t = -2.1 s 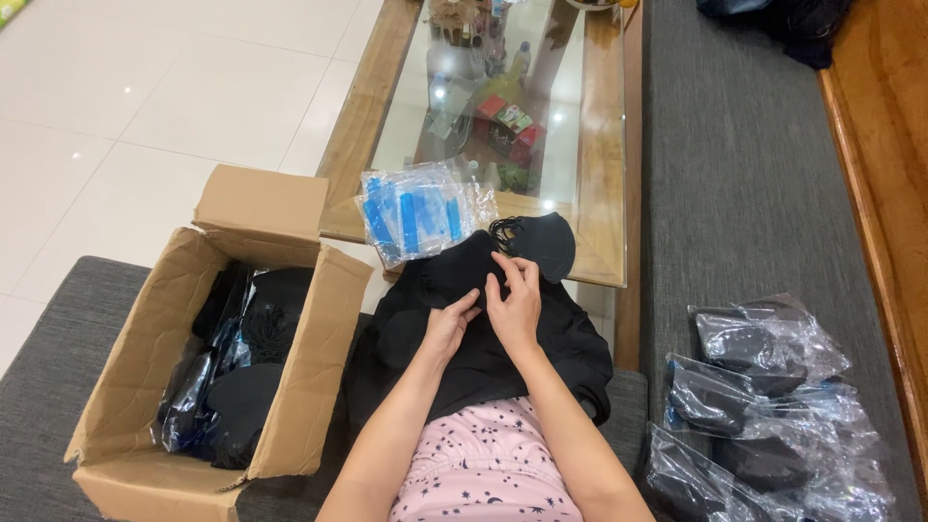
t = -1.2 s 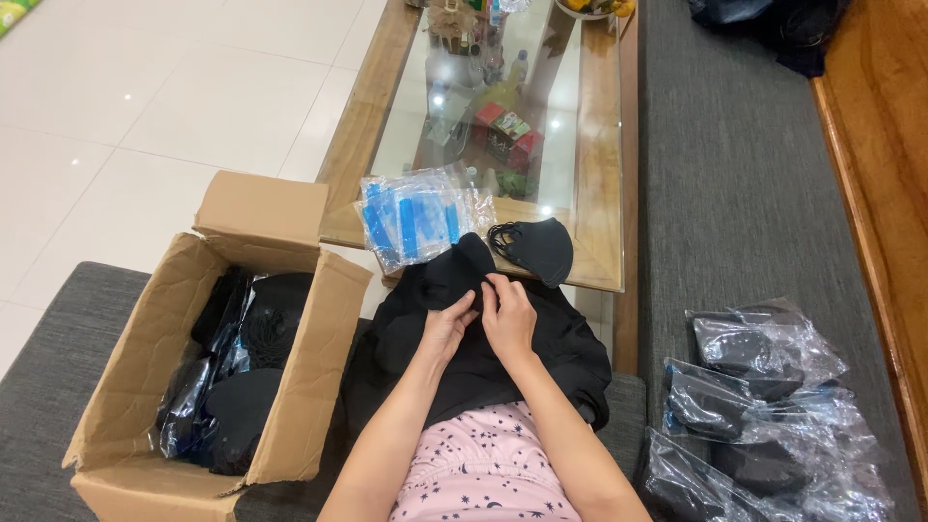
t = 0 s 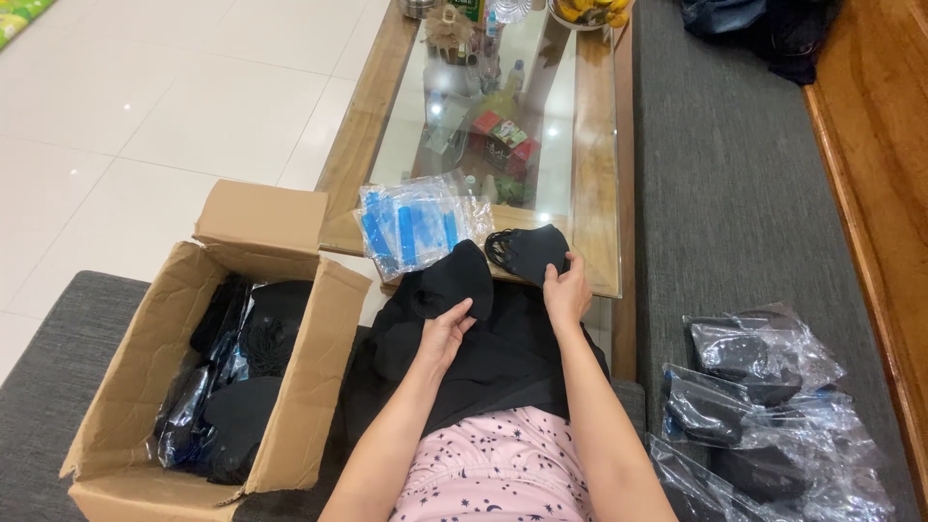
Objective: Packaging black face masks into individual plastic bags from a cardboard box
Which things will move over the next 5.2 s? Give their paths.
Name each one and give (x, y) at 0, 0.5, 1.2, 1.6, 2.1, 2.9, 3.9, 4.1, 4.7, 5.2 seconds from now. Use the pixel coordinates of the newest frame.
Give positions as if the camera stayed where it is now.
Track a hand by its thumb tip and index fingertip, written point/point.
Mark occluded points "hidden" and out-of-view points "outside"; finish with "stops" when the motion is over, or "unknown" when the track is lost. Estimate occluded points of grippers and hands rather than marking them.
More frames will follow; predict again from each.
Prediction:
right hand: (550, 266)/(567, 256) (524, 273)/(536, 259) (482, 298)/(499, 262) (481, 299)/(490, 266) (488, 293)/(487, 288) (553, 261)/(557, 261) (547, 267)/(560, 255) (547, 266)/(560, 255) (520, 272)/(533, 260) (488, 295)/(506, 265)

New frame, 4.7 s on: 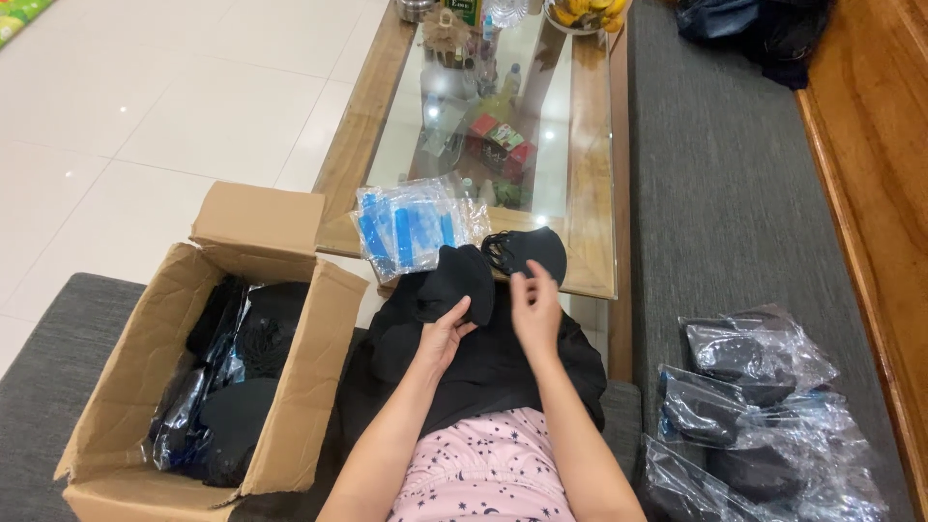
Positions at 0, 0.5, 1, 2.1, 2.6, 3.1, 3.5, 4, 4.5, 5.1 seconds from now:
black face mask: hidden hidden hidden (466, 274) (523, 241) (529, 254) stops
right hand: (516, 276)/(529, 264) (484, 299)/(502, 268) (465, 274)/(467, 250) (489, 290)/(491, 283) (539, 260)/(542, 260) (550, 271)/(557, 267) (547, 271)/(555, 261) (478, 294)/(499, 267) (485, 299)/(498, 267) (481, 300)/(483, 283)

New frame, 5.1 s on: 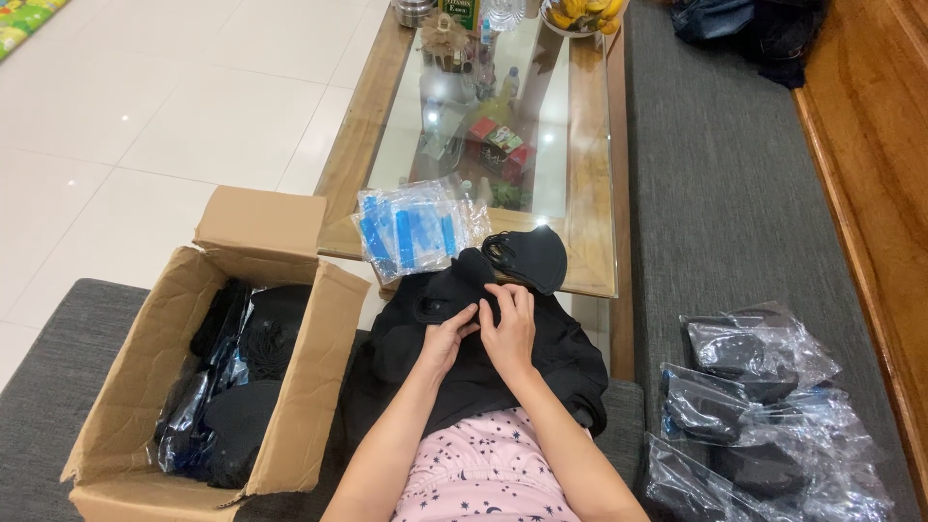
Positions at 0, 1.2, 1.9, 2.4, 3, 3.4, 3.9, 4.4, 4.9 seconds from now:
black face mask: hidden (469, 277) (530, 255) stops
right hand: (484, 301)/(485, 284) (498, 289)/(500, 281) (551, 271)/(552, 269) (552, 272)/(564, 264) (510, 288)/(521, 275) (488, 305)/(504, 275) (489, 306)/(498, 278) (486, 306)/(489, 301) (497, 287)/(499, 282)

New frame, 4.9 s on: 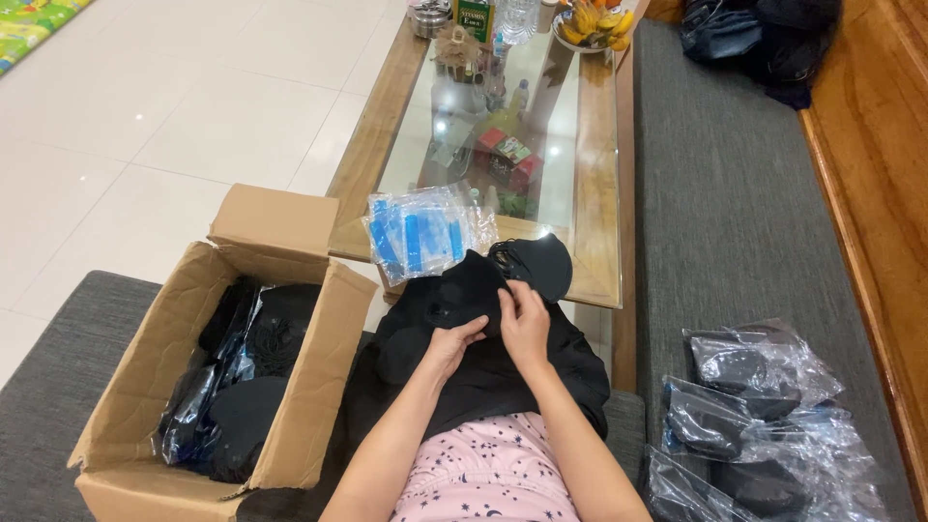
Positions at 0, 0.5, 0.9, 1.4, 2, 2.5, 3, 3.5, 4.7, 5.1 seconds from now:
black face mask: (473, 283) (527, 245) (534, 259) (535, 262) (536, 263) (538, 263) (538, 263) (538, 263) hidden hidden
right hand: (501, 291)/(503, 286) (546, 261)/(550, 260) (558, 272)/(563, 271) (555, 277)/(563, 268) (557, 272)/(568, 262) (504, 287)/(509, 272) (494, 287)/(497, 268) (487, 303)/(488, 299) (551, 282)/(553, 281) (557, 287)/(567, 277)

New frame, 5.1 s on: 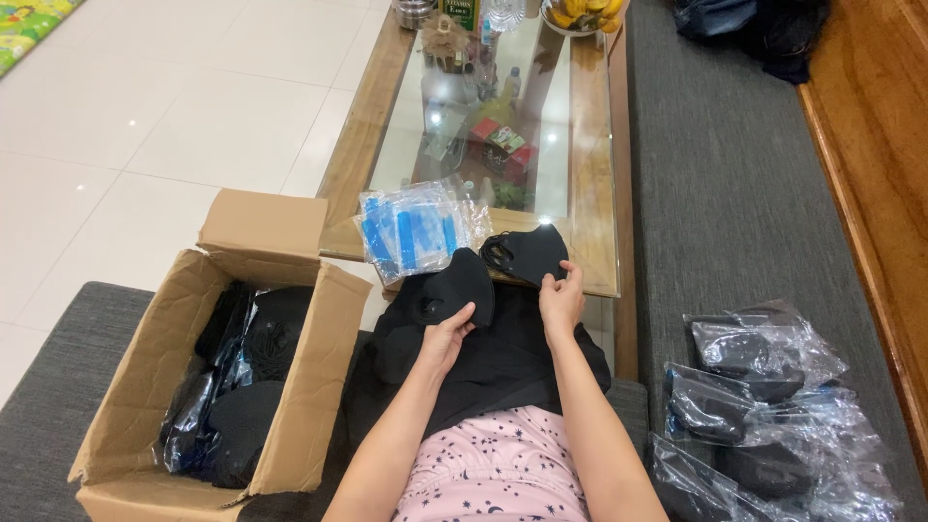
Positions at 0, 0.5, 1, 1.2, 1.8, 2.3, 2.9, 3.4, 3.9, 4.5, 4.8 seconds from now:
black face mask: hidden hidden hidden hidden hidden hidden (463, 280) (527, 255) stops
right hand: (553, 278)/(563, 267) (554, 277)/(563, 265) (491, 308)/(505, 283) (497, 310)/(509, 285) (491, 315)/(503, 283) (483, 315)/(485, 295) (493, 295)/(496, 289) (547, 269)/(548, 268) (548, 272)/(562, 260) (512, 290)/(529, 272) (492, 309)/(503, 281)

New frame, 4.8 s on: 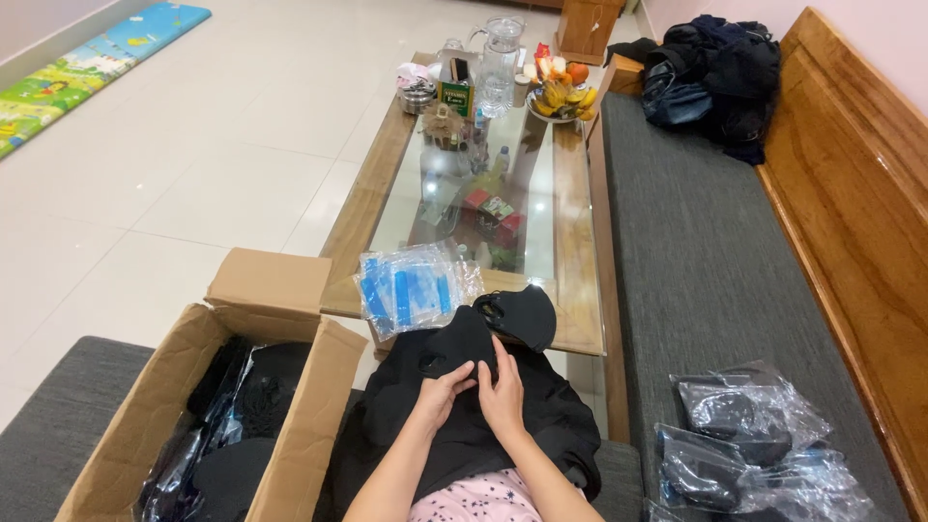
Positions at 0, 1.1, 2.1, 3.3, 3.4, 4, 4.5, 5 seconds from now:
black face mask: hidden hidden (456, 332) (516, 312) stops
right hand: (484, 363)/(494, 336) (473, 332)/(473, 306) (483, 349)/(483, 344) (536, 329)/(543, 317) (536, 328)/(542, 316) (476, 360)/(485, 334) stops

